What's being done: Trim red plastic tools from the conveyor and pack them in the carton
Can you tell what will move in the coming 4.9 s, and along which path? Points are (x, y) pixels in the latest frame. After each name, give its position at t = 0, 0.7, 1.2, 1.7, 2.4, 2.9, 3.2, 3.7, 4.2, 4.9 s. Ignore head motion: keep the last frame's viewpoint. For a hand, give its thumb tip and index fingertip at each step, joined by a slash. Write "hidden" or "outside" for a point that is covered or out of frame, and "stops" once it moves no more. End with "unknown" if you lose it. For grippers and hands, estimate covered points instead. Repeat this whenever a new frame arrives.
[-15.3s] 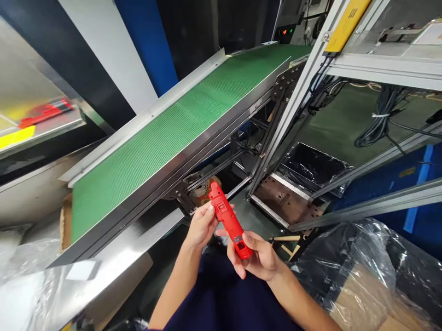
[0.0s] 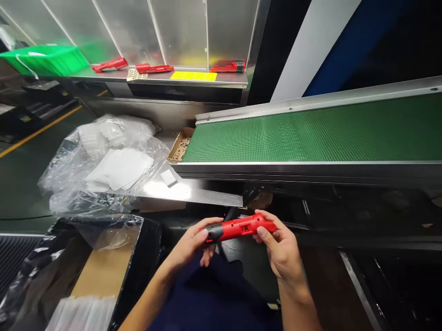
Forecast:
red plastic tool housing with black band: (239, 227) (168, 212) (157, 214) (161, 211) (166, 222) (157, 224) (147, 222) (144, 221) (123, 212) (125, 204)
left hand: (211, 230)/(223, 221) (156, 191)/(173, 193) (171, 188)/(178, 212) (167, 196)/(185, 204) (169, 208)/(190, 208) (166, 210)/(185, 215) (157, 210)/(175, 216) (153, 210)/(169, 218) (124, 206)/(138, 209) (123, 205)/(148, 202)
right hand: (256, 226)/(254, 213) (171, 249)/(177, 223) (175, 199)/(183, 192) (172, 196)/(177, 198) (188, 206)/(186, 206) (174, 210)/(180, 209) (166, 203)/(174, 209) (163, 197)/(174, 203) (160, 151)/(157, 139) (134, 198)/(136, 196)

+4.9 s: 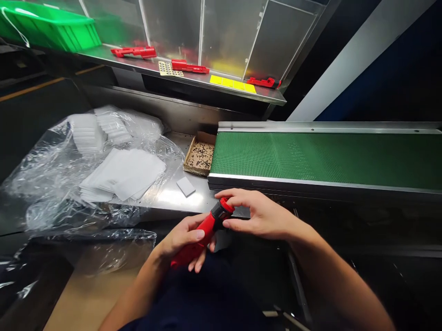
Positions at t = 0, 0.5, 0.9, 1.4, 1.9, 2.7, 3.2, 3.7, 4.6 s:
red plastic tool housing with black band: (204, 231) (205, 234) (205, 239) (203, 238) (207, 233) (195, 241) (200, 240) (194, 239) (152, 225)
left hand: (205, 233)/(220, 225) (208, 238)/(224, 225) (214, 240)/(225, 225) (206, 233)/(221, 223) (211, 230)/(222, 212) (198, 216)/(215, 212) (203, 209)/(217, 240) (191, 211)/(205, 200) (113, 243)/(162, 229)
right hand: (223, 225)/(221, 221) (226, 224)/(228, 226) (228, 224)/(220, 226) (236, 226)/(229, 204) (231, 214)/(228, 195) (203, 218)/(197, 200) (206, 211)/(204, 197) (204, 194)/(193, 190) (172, 205)/(169, 206)

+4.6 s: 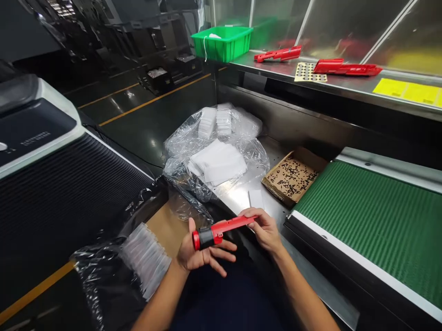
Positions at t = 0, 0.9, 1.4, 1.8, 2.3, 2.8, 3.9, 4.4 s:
red plastic tool housing with black band: (223, 229) (225, 211) (245, 231) (246, 243) (243, 236) (242, 245) (243, 236) (244, 245)
small white sponge block: (256, 200) (257, 215) (258, 239) (279, 232) (269, 236) (271, 232) (300, 228) (290, 228)
left hand: (197, 223)/(229, 238) (225, 201)/(239, 198) (250, 218)/(254, 204) (254, 228)/(270, 255) (245, 218)/(270, 227) (248, 227)/(257, 243) (247, 222)/(262, 216) (249, 230)/(267, 225)
right hand: (246, 224)/(242, 221) (254, 222)/(255, 207) (257, 265)/(247, 247) (276, 252)/(264, 234) (272, 263)/(259, 243) (273, 256)/(263, 238) (298, 249)/(296, 233) (288, 250)/(277, 229)

